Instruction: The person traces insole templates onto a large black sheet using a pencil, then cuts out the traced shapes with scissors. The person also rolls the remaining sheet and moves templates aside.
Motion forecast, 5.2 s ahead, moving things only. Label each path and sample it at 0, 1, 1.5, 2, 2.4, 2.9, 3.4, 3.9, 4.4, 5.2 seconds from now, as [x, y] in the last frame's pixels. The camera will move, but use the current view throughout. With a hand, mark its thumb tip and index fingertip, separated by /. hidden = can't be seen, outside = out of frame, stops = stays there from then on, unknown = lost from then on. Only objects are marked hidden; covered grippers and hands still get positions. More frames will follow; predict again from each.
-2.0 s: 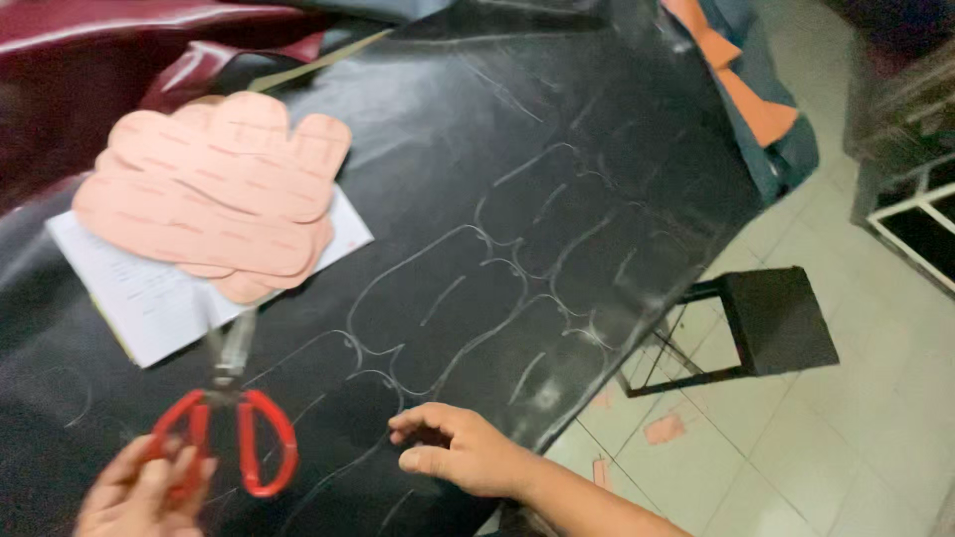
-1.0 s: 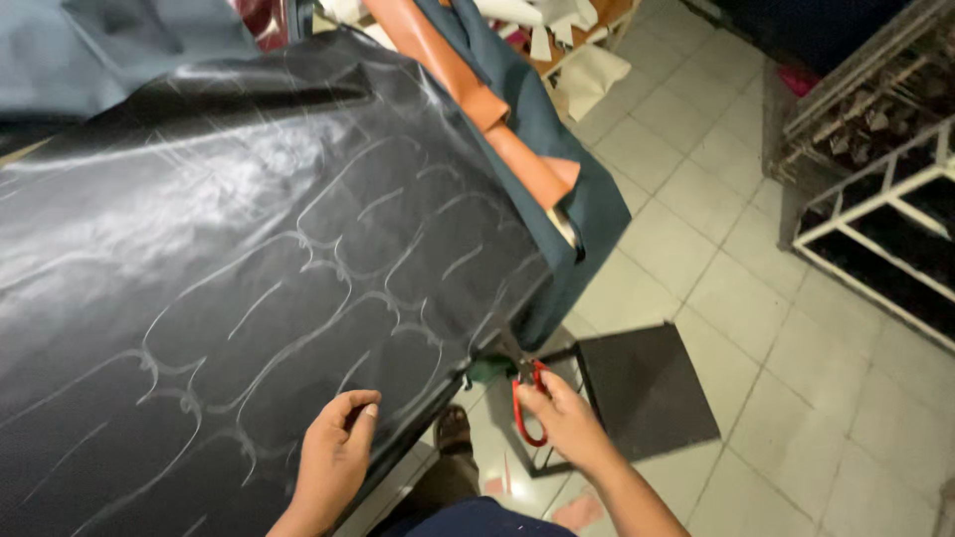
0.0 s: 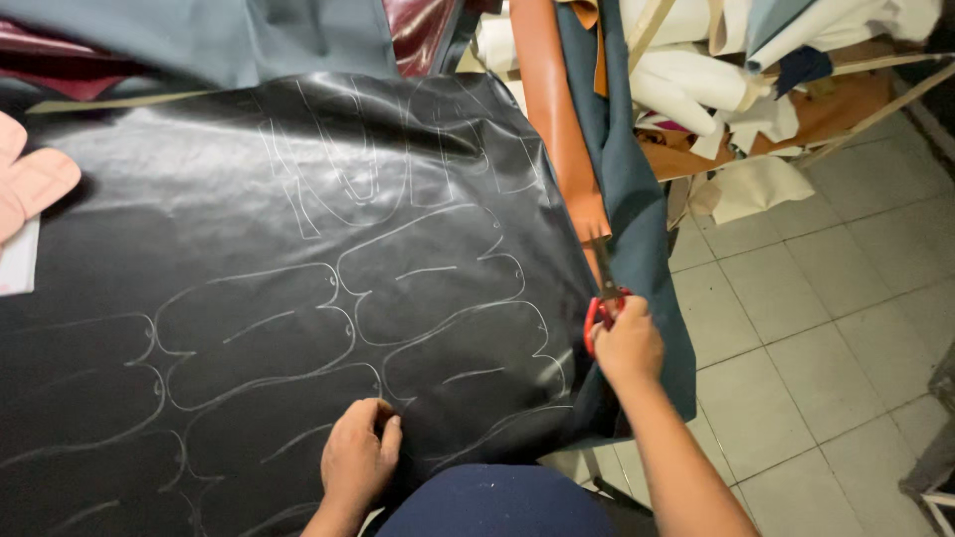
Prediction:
red-handled scissors: [609, 291] [605, 301] [664, 464] [622, 503] [633, 486] [647, 482] outside outside outside [631, 467]
large black sheet with traced outlines: [261, 298] [307, 307] [319, 297] [316, 324] [307, 351] [311, 354] [314, 415] [331, 429] [328, 415] [298, 425]
left hand: [396, 418]/[389, 413] [593, 504]/[571, 498] [604, 484]/[586, 485] [612, 472]/[609, 495] outside outside outside outside outside outside
right hand: [599, 325]/[628, 309] [598, 322]/[622, 312] [631, 478]/[651, 472] [581, 512]/[596, 499] [597, 519]/[617, 530] [606, 510]/[608, 508] outside outside outside [601, 484]/[638, 476]

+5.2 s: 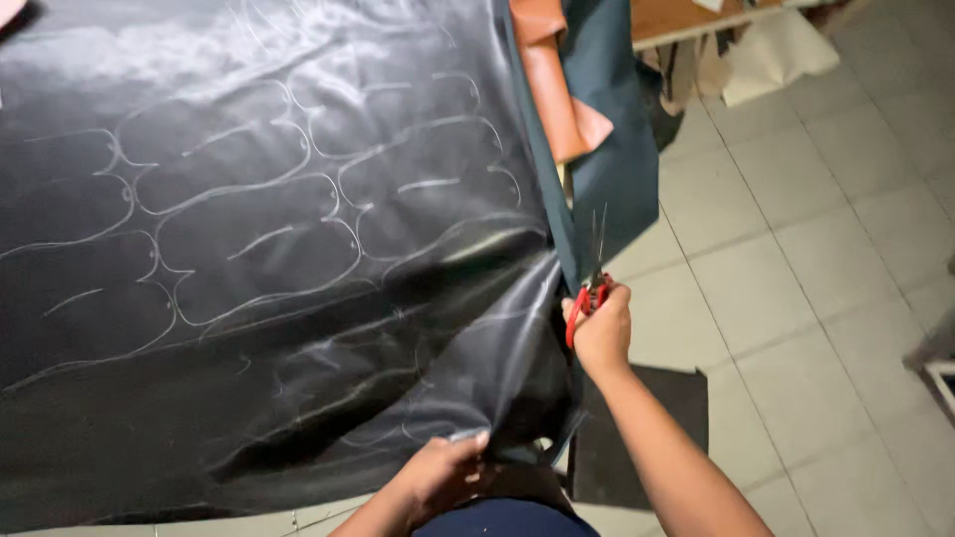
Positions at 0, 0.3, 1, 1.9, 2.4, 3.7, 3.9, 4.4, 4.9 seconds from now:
red-handled scissors: [594, 280] [637, 236] [653, 244] [634, 214] [615, 216] [570, 232] [568, 236] [561, 255] [538, 241]
large black sheet with traced outlines: [269, 246] [270, 205] [298, 121] [299, 143] [297, 146] [267, 152] [266, 146] [269, 133] [263, 129]
left hand: [483, 438]/[492, 454] [505, 389]/[490, 402] [580, 246]/[582, 221] [596, 234]/[598, 219] [597, 243]/[596, 225] [548, 258]/[549, 254] [540, 260]/[543, 256] [527, 260]/[529, 260] [513, 267]/[511, 267]
right hand: [565, 298]/[601, 289] [599, 252]/[611, 248] [649, 270]/[668, 259] [635, 232]/[689, 224] [616, 234]/[653, 231] [576, 233]/[588, 260] [578, 237]/[581, 266] [567, 250]/[562, 293] [544, 244]/[537, 282]

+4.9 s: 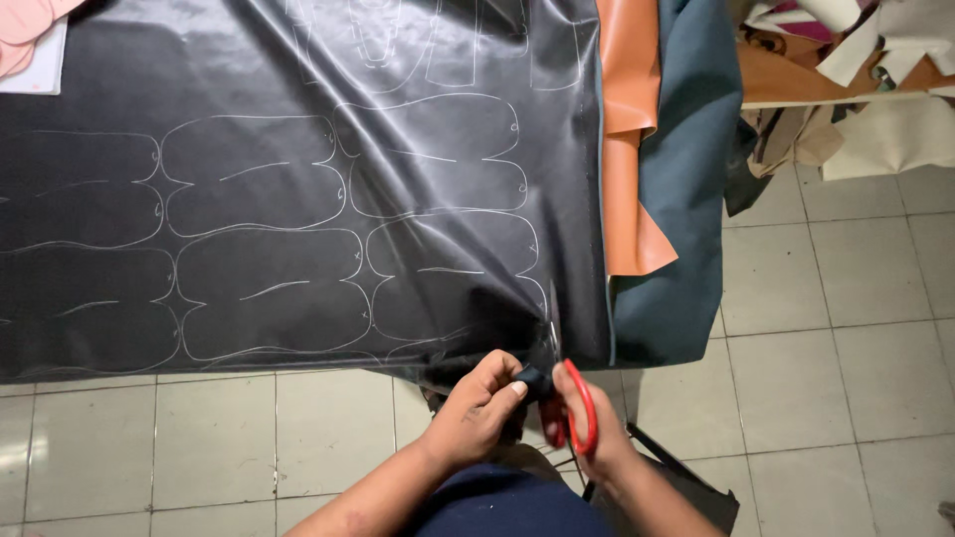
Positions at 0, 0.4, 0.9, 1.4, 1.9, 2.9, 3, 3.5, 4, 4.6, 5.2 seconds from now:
red-handled scissors: [558, 358] [556, 347] [549, 320] [543, 294] [539, 267] [530, 211] [527, 207] [525, 176] [537, 167] [544, 134] [540, 116]
large black sheet with traced outlines: [298, 194] [290, 190] [274, 181] [257, 164] [252, 156] [250, 156] [247, 154] [257, 161] [255, 103] [260, 132] [257, 138]
left hand: [522, 388]/[521, 386] [500, 383]/[501, 382] [477, 378]/[478, 375] [452, 368]/[452, 366] [423, 359]/[426, 355] [388, 373]/[408, 371] [384, 377]/[406, 374] [382, 390]/[400, 394] [484, 187]/[466, 161] [522, 135]/[504, 144] [510, 134]/[497, 136]
right hand: [563, 366]/[546, 400] [556, 357]/[546, 384] [543, 330]/[536, 357] [540, 301]/[533, 330] [532, 272]/[527, 304] [524, 218]/[518, 247] [522, 214]/[515, 244] [520, 183]/[517, 215] [542, 164]/[534, 206] [547, 145]/[579, 163] [545, 131]/[584, 132]

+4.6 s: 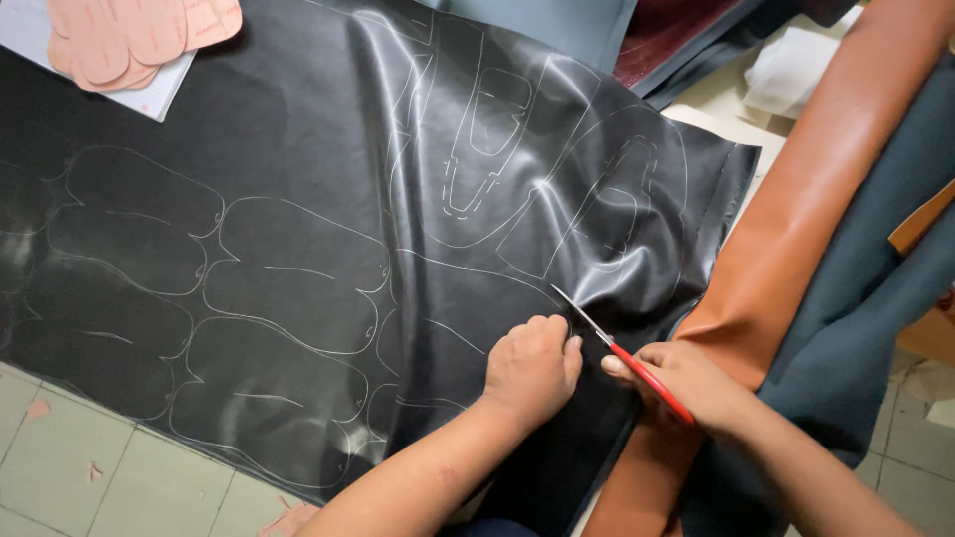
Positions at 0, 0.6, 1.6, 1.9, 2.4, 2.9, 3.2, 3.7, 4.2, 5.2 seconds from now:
red-handled scissors: [609, 342] [612, 327] [581, 288] [568, 276] [539, 267] [506, 257] [472, 253] [445, 248] [421, 241] [425, 236]
large black sheet with traced outlines: [313, 246] [313, 246] [306, 255] [299, 258] [299, 252] [297, 251] [293, 245] [290, 249] [301, 247] [317, 240]
left hand: [582, 343]/[558, 343] [570, 330]/[555, 329] [577, 338]/[562, 342] [580, 344]/[567, 348] [587, 353]/[572, 359] [589, 383]/[576, 380] [586, 385]/[570, 390] [577, 405]/[561, 407] [574, 404]/[566, 410] [297, 466]/[279, 425]
right hand: [605, 361]/[633, 391] [607, 355]/[652, 366] [585, 309]/[614, 320] [571, 295]/[610, 303] [539, 284]/[572, 295] [509, 274]/[529, 287] [477, 270]/[500, 275] [444, 265]/[487, 275] [416, 256]/[461, 266] [423, 259]/[444, 255]

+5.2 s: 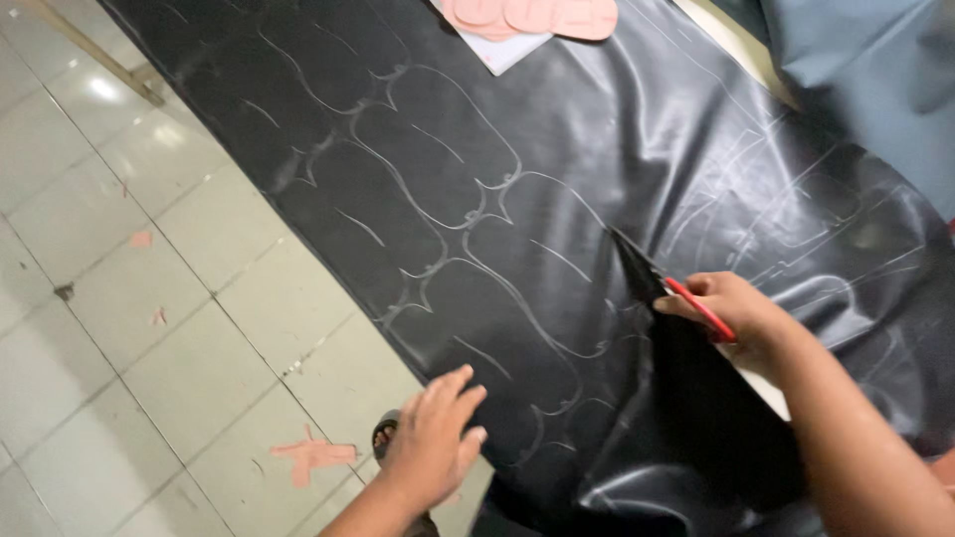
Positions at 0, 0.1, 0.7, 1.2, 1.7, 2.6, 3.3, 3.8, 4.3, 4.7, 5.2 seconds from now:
red-handled scissors: [664, 280] [668, 282] [678, 291] [683, 292] [653, 294] [631, 267] [625, 237] [596, 214] [571, 197] [551, 185] [524, 149]
large black sheet with traced outlines: [545, 231] [545, 231] [527, 221] [519, 227] [509, 224] [511, 221] [508, 222] [508, 209] [503, 195] [501, 191] [488, 190]
left hand: [481, 432]/[480, 386] [457, 452]/[460, 408] [440, 379]/[444, 363] [623, 313]/[655, 289] [617, 326]/[616, 323] [625, 328]/[629, 326] [609, 293]/[614, 287] [582, 262]/[580, 260] [578, 256]/[573, 256] [574, 257]/[567, 256] [572, 273]/[555, 270]
right hand: [659, 302]/[665, 304] [660, 305]/[671, 305] [660, 309]/[676, 320] [678, 309]/[690, 324] [643, 306]/[652, 322] [620, 275]/[634, 304] [615, 249]/[640, 272] [587, 225]/[602, 248] [567, 207]/[589, 230] [545, 195]/[569, 220] [513, 156]/[537, 187]

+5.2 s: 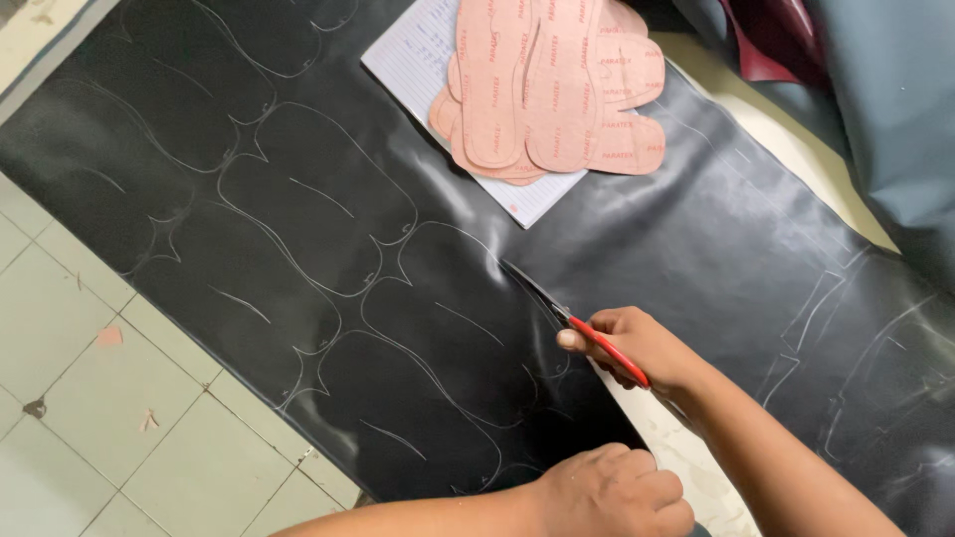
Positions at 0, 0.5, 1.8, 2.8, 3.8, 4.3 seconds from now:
red-handled scissors: [569, 318] [543, 293] [539, 280] [483, 244] [428, 203] [403, 171]
large black sheet with traced outlines: [515, 321] [502, 320] [413, 235] [364, 212] [319, 192] [298, 192]
left hand: [667, 524]/[643, 515] [661, 516]/[642, 507] [495, 305]/[495, 305] [454, 325]/[454, 325] [409, 286]/[400, 288] [392, 296]/[383, 298]
right hand: [561, 337]/[589, 359] [535, 311]/[573, 332] [526, 299]/[552, 308] [468, 260]/[488, 280] [414, 213]/[444, 243] [387, 182]/[419, 212]

